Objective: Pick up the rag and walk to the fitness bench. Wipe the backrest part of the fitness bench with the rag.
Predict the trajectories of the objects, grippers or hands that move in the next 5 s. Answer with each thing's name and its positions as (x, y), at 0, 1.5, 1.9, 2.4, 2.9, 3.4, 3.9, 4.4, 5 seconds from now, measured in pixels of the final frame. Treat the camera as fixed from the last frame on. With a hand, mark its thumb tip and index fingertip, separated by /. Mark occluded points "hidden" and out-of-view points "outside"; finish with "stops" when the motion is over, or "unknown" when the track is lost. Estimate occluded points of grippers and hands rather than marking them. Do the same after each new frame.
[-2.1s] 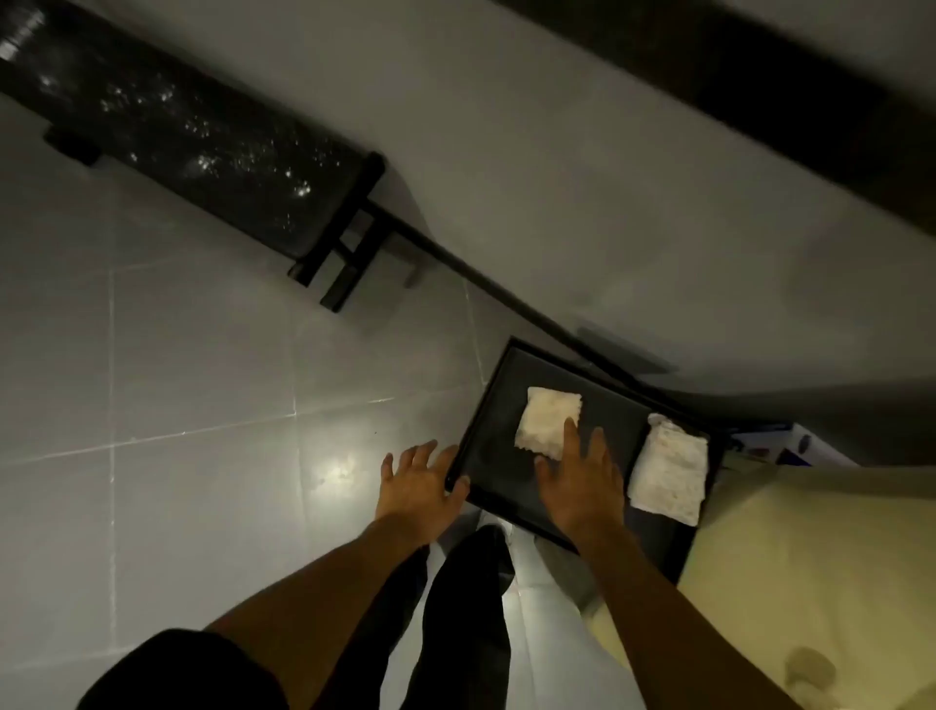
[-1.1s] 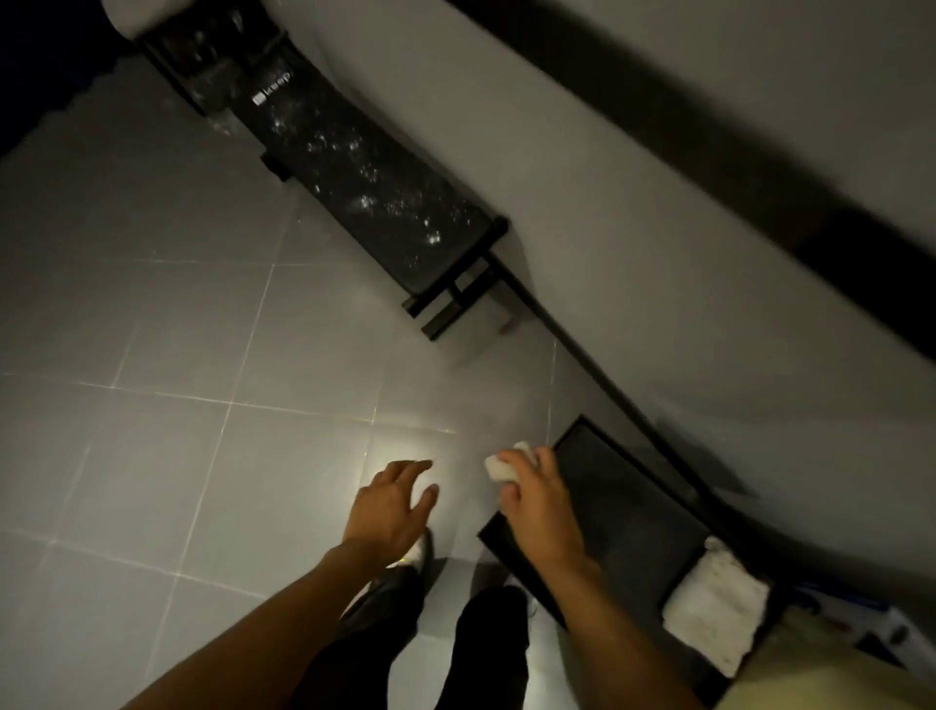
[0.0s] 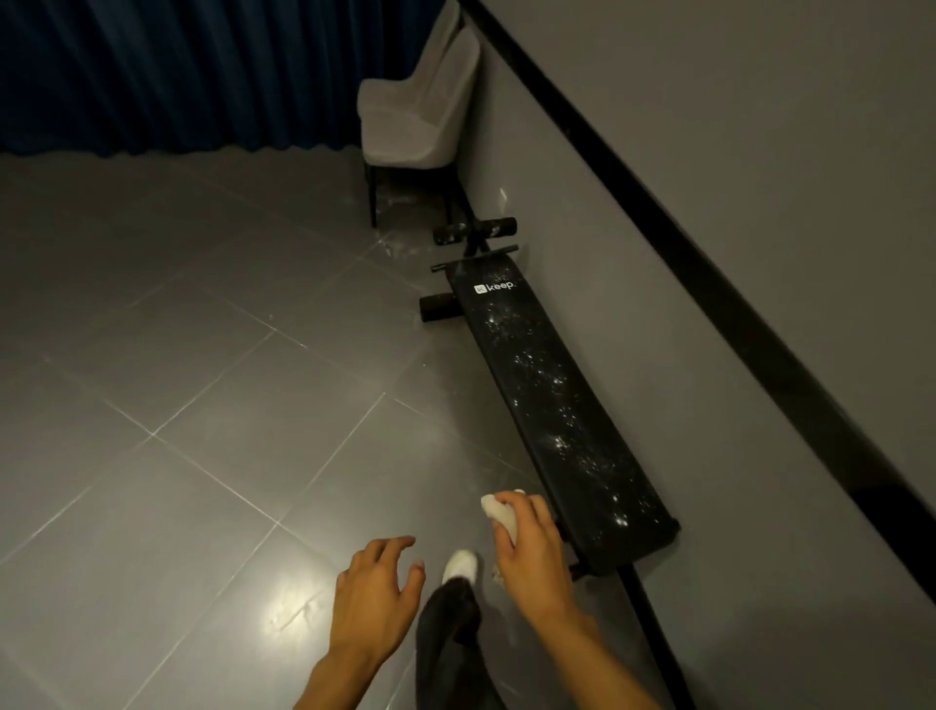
small white rag: (500, 512) (464, 197) (471, 215) (467, 231) (467, 234) (469, 230) (453, 231) (444, 239) (469, 233)
left hand: (419, 555)/(410, 531) (439, 207)/(442, 204) (449, 224)/(459, 215) (449, 237)/(465, 223) (446, 233)/(461, 222) (443, 230)/(459, 219) (439, 235)/(456, 220) stops
right hand: (499, 522)/(494, 498) (461, 195)/(466, 194) (469, 211)/(475, 213) (464, 229)/(469, 227) (462, 231)/(464, 226) (464, 226)/(468, 221) (449, 227)/(449, 225) (441, 234)/(441, 231) (465, 227)/(465, 226)

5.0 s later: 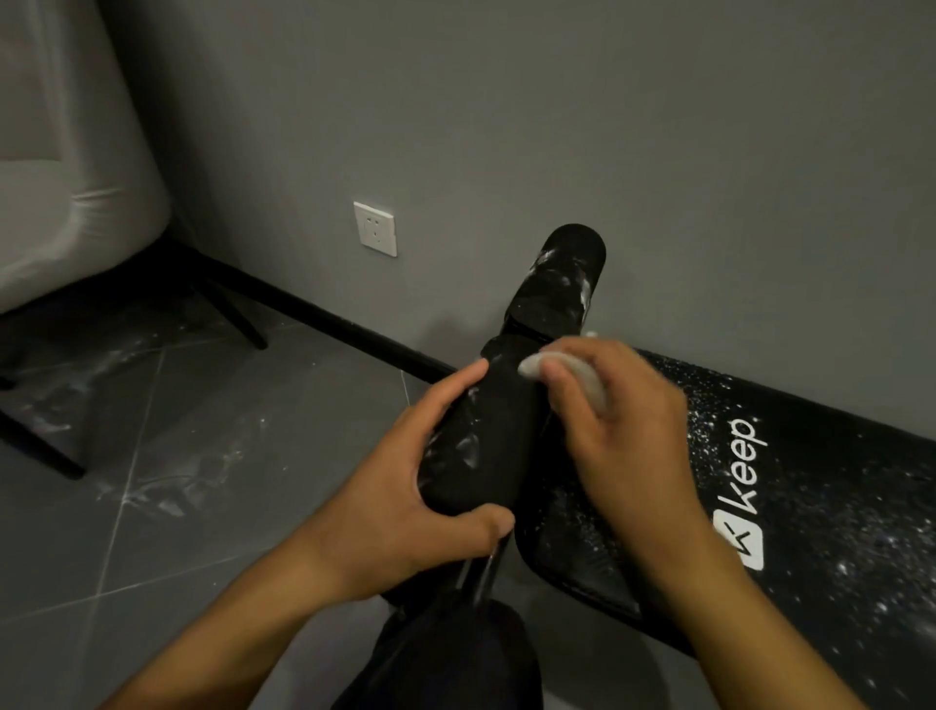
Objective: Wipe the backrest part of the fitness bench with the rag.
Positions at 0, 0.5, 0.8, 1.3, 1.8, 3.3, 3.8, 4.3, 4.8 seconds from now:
small white rag: (570, 373) (577, 416) (562, 396) (576, 368) (539, 447) (549, 458) (524, 498) (565, 401) (556, 443)
left hand: (513, 533)/(495, 366) (492, 525)/(484, 371) (492, 524)/(485, 372) (484, 502)/(480, 374) (469, 493)/(473, 377) (468, 497)/(468, 380) (483, 508)/(476, 383) (503, 529)/(488, 379) (498, 525)/(476, 386)
right hand: (545, 362)/(531, 357) (551, 408)/(532, 394) (538, 387)/(527, 379) (549, 355)/(536, 346) (505, 450)/(512, 403) (519, 454)/(522, 428) (485, 482)/(485, 457) (532, 393)/(531, 381) (533, 430)/(517, 419)

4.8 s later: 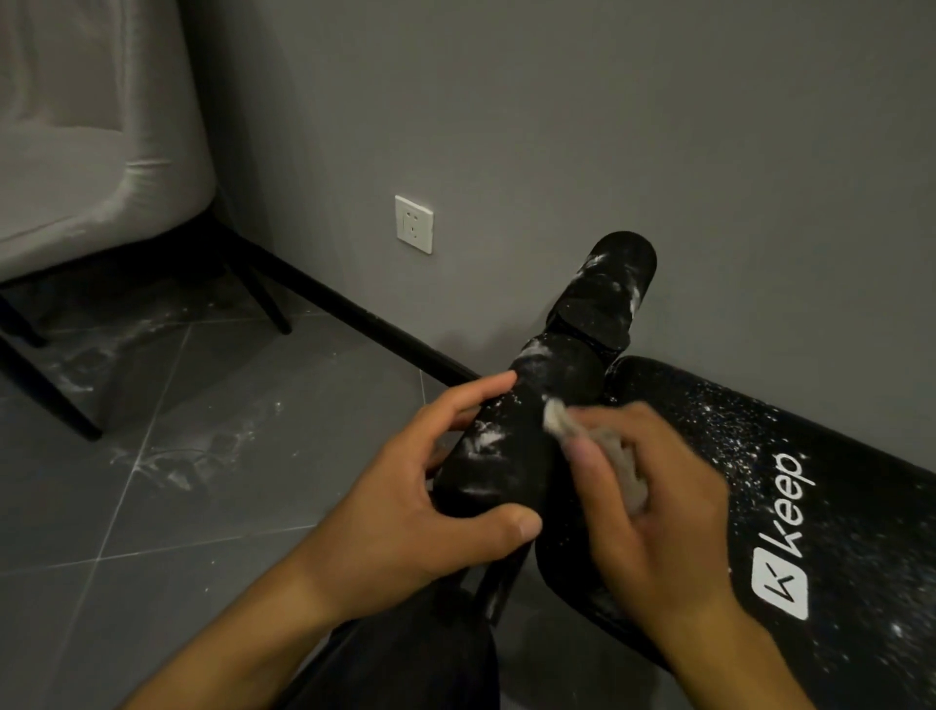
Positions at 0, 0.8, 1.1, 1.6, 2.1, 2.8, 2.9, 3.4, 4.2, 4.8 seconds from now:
small white rag: (603, 451) (596, 413) (612, 369) (603, 438) (593, 454) (614, 366) (610, 439) (621, 422) (612, 428) (624, 411)
left hand: (535, 532)/(521, 381) (537, 534)/(520, 385) (535, 532)/(522, 384) (534, 534)/(516, 383) (536, 532)/(515, 380) (520, 497)/(507, 385) (534, 504)/(511, 383) (533, 528)/(524, 385) stops
right hand: (580, 434)/(560, 422) (561, 395)/(546, 389) (587, 356)/(575, 359) (545, 420)/(543, 417) (530, 437)/(526, 431) (577, 359)/(570, 359) (560, 426)/(546, 420) (568, 412)/(564, 401) (563, 418)/(553, 404) (569, 401)/(564, 387)

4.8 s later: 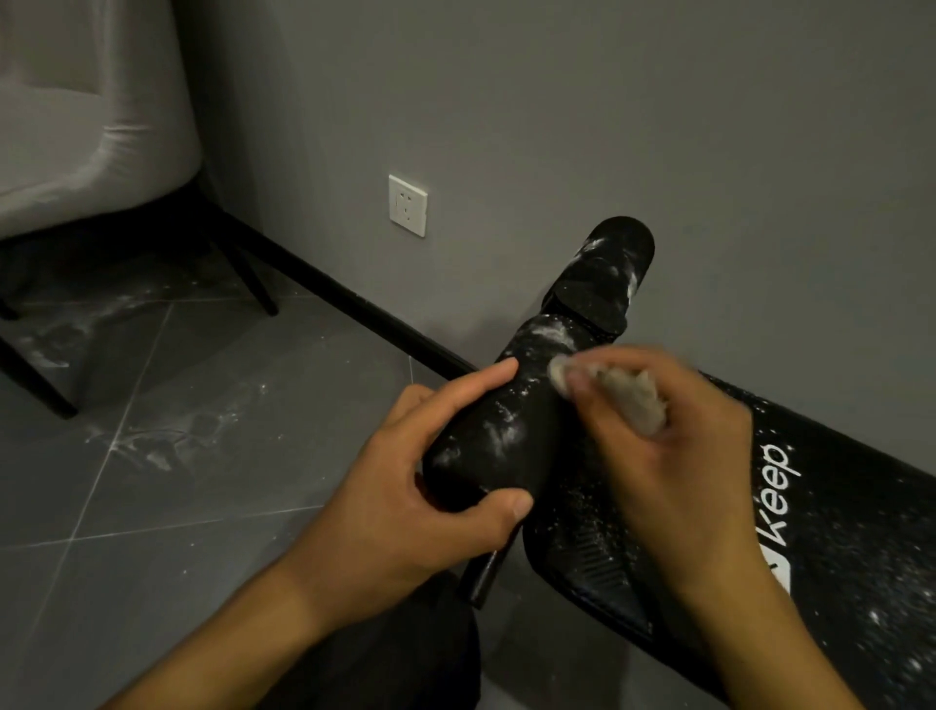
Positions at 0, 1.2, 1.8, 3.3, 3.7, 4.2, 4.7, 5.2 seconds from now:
small white rag: (622, 394) (600, 410) (622, 348) (626, 329) (623, 330) (621, 398) (587, 519) (612, 463)
left hand: (525, 508)/(515, 366) (529, 514)/(523, 370) (528, 522)/(537, 379) (519, 531)/(521, 389) (519, 530)/(520, 390) (516, 528)/(518, 388) (516, 526)/(515, 386) (516, 526)/(513, 382)
right hand: (565, 382)/(560, 368) (567, 393)/(557, 374) (594, 332)/(590, 320) (594, 319)/(591, 304) (596, 318)/(593, 304) (584, 374)/(576, 367) (543, 479)/(533, 462) (570, 435)/(566, 426)

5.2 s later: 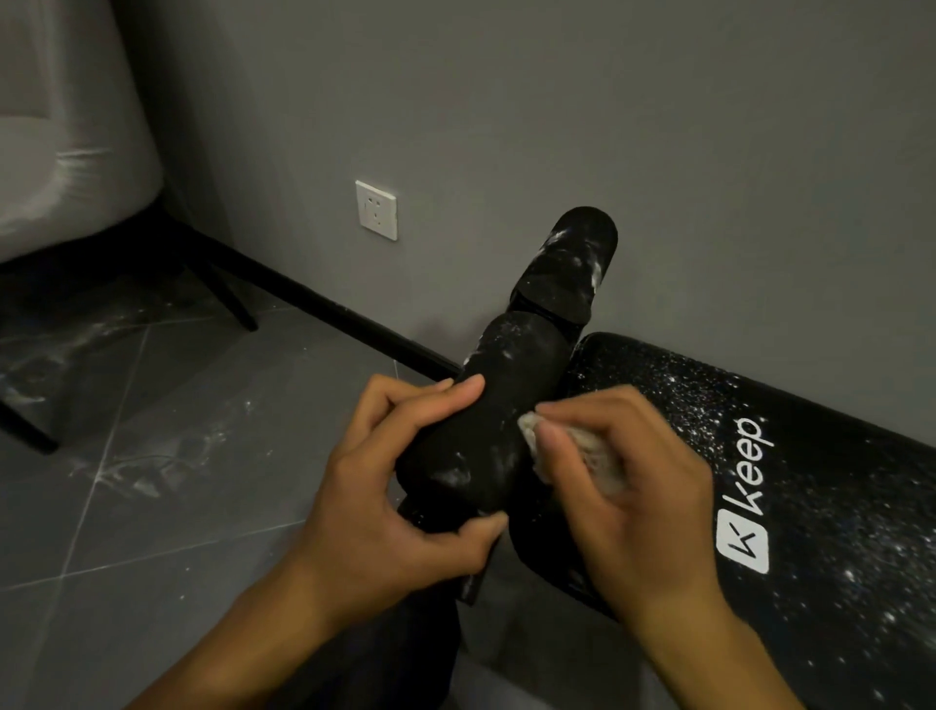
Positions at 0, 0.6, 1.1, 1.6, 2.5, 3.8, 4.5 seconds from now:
small white rag: (581, 452) (569, 482) (518, 544) (532, 527) (509, 490) (534, 474) (555, 474)
left hand: (494, 523)/(479, 381) (496, 526)/(472, 384) (492, 531)/(468, 384) (491, 527)/(469, 387) (490, 532)/(460, 389) (486, 527)/(471, 393) (480, 520)/(472, 388)
right hand: (539, 429)/(535, 420) (530, 461)/(525, 445) (475, 529)/(485, 492) (498, 530)/(505, 513) (499, 489)/(482, 459) (495, 448)/(481, 423) (519, 439)/(504, 428)

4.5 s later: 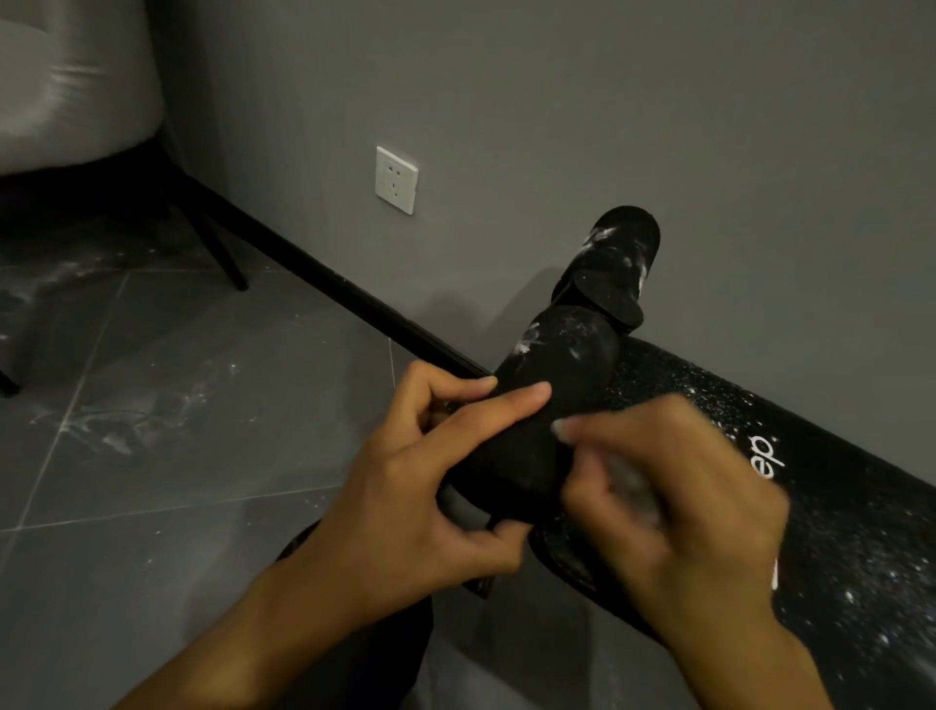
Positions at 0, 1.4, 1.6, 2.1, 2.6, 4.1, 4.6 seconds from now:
small white rag: (622, 480) (651, 387) (640, 446) (645, 400) (649, 384) (624, 437) (634, 372)
left hand: (521, 517)/(534, 382) (561, 518)/(587, 437) (562, 521)/(582, 433) (573, 532)/(571, 417) (543, 528)/(596, 469) (561, 517)/(575, 445) (555, 523)/(577, 454)
right hand: (586, 440)/(566, 427) (624, 358)/(613, 356) (596, 407)/(596, 401) (642, 382)/(663, 320) (641, 350)/(632, 334) (587, 399)/(574, 394) (597, 344)/(591, 337)

